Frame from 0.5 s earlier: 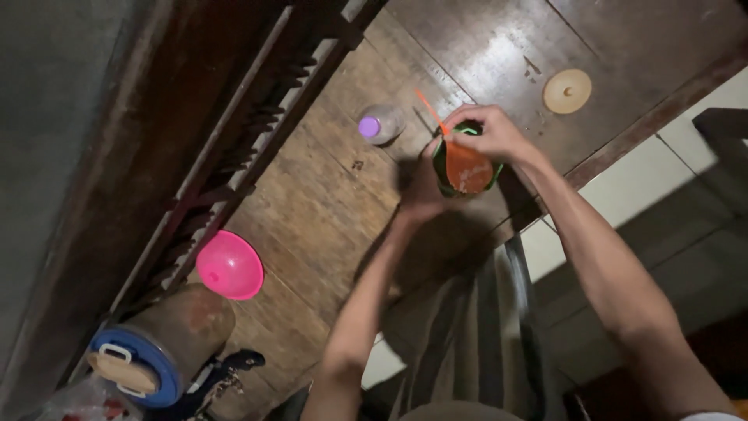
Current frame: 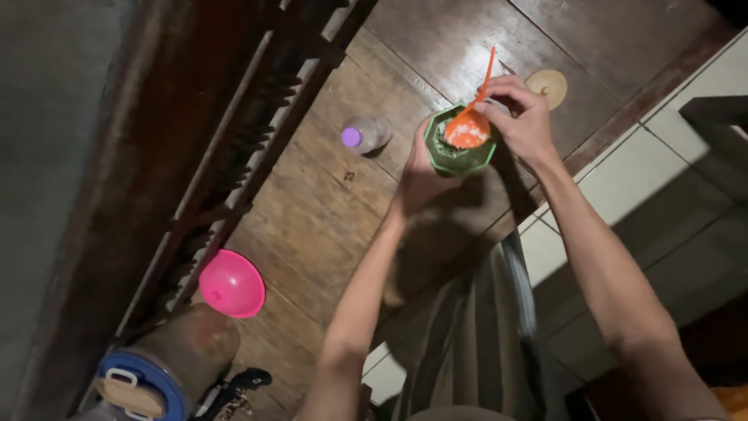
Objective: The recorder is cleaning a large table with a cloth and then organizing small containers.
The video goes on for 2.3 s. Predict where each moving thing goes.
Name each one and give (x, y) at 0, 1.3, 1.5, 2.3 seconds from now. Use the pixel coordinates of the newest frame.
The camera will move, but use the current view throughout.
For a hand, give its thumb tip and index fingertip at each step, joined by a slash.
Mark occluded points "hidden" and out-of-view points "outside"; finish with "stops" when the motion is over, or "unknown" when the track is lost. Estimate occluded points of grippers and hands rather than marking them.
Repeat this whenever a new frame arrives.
green octagonal plastic basket: (459, 141) (475, 111) (476, 115) (498, 158)
orange rice scoop: (472, 117) (479, 106) (481, 109) (502, 156)
small round beige lidded container: (545, 89) (547, 94) (564, 104) (617, 174)
left hand: (472, 169)/(435, 114) (479, 149)/(441, 83) (484, 155)/(440, 90) (502, 201)/(459, 128)
right hand: (479, 108)/(481, 96) (527, 117)/(571, 73) (538, 132)/(592, 84) (574, 192)/(642, 135)

